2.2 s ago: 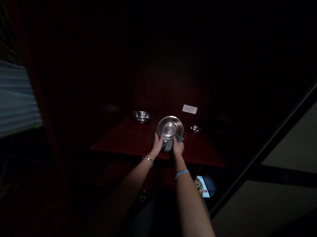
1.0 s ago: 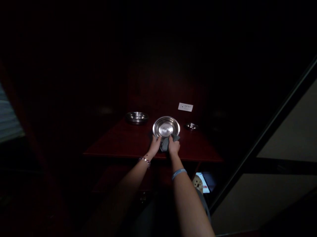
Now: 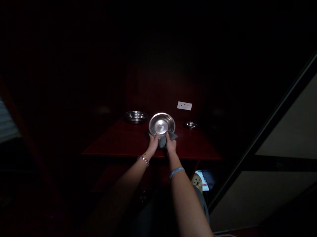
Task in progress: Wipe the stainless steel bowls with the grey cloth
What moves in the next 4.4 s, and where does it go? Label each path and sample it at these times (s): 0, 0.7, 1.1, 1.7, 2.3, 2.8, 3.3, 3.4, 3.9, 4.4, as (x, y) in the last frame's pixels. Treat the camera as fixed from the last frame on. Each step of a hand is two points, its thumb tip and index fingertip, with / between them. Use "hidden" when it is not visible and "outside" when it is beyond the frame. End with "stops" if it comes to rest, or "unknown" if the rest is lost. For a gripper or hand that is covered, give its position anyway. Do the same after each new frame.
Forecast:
left hand: (158, 133)/(152, 129) (157, 133)/(152, 128) (155, 133)/(152, 129) (154, 133)/(150, 129) (156, 134)/(152, 129) (159, 134)/(152, 130) (160, 134)/(157, 129) stops
right hand: (167, 134)/(167, 137) (173, 132)/(170, 136) (168, 134)/(166, 137) (169, 131)/(166, 134) (170, 134)/(169, 141) (170, 136)/(171, 142) (166, 136)/(166, 140) (165, 136)/(165, 138) (166, 137)/(167, 139) (168, 137)/(170, 139)

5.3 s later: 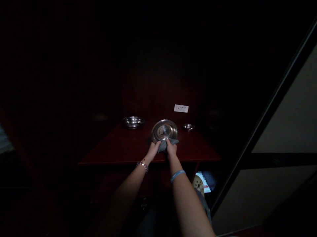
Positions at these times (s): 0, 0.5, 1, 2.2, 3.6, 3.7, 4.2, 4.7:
left hand: (161, 141)/(162, 138) (161, 141)/(162, 139) (161, 142)/(162, 141) (163, 142)/(157, 135) (161, 141)/(156, 134) (160, 141)/(156, 134) (158, 138)/(158, 136) (163, 142)/(159, 134)

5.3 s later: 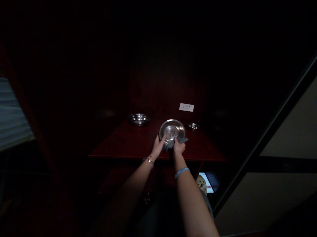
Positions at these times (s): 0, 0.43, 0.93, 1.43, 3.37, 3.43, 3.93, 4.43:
stainless steel bowl: (172, 132) (172, 131) (172, 132) hidden (163, 128) (163, 129) hidden hidden
grey cloth: (172, 144) (171, 143) (173, 143) (184, 132) (168, 138) (168, 138) (169, 137) (169, 136)
right hand: (176, 139)/(177, 142) (175, 139)/(177, 142) (178, 137)/(180, 140) (182, 132)/(183, 131) (176, 133)/(175, 132) (177, 132)/(175, 133) unknown

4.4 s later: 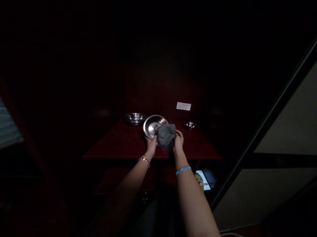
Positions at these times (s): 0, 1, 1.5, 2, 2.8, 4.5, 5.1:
stainless steel bowl: hidden (159, 129) (157, 128) (165, 130) (165, 128) (161, 137) (162, 134)
right hand: (176, 135)/(175, 131) (177, 135)/(175, 132) (167, 136)/(170, 137) (168, 137)/(169, 139) (167, 134)/(168, 135) (169, 135)/(170, 136) (173, 133)/(173, 132)

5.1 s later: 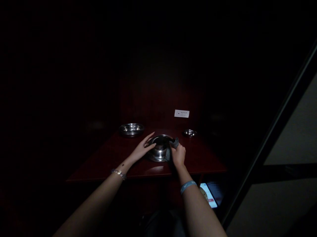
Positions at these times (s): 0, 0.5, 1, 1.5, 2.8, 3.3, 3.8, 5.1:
stainless steel bowl: (160, 147) (164, 144) (167, 141) (162, 139) (165, 144) (165, 143) (163, 144) (163, 144)
grey cloth: (171, 148) (170, 151) (170, 149) (165, 150) (170, 154) (169, 153) stops
left hand: (156, 145)/(156, 135) (159, 150)/(159, 144) (161, 148)/(156, 141) (159, 148)/(164, 149) unknown
right hand: (172, 145)/(172, 144) (172, 145)/(172, 146) (174, 143)/(174, 145) (166, 148)/(168, 149) (173, 148)/(175, 153) (172, 148)/(172, 152) stops

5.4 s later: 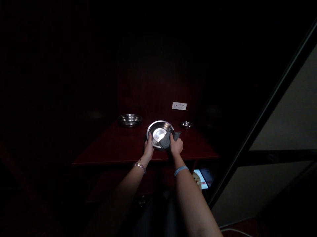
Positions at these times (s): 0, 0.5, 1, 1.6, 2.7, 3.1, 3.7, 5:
grey cloth: (167, 140) (166, 139) (167, 141) (163, 140) (165, 141) (164, 141) (165, 139) (175, 138)
left hand: (151, 134)/(155, 134) (159, 136)/(155, 132) (156, 137)/(155, 134) (155, 136)/(151, 134) unknown
right hand: (172, 135)/(173, 141) (170, 134)/(170, 138) (172, 136)/(174, 141) (169, 136)/(169, 142) (171, 136)/(171, 140) (170, 136)/(171, 141) (173, 133)/(170, 138) (180, 135)/(178, 139)

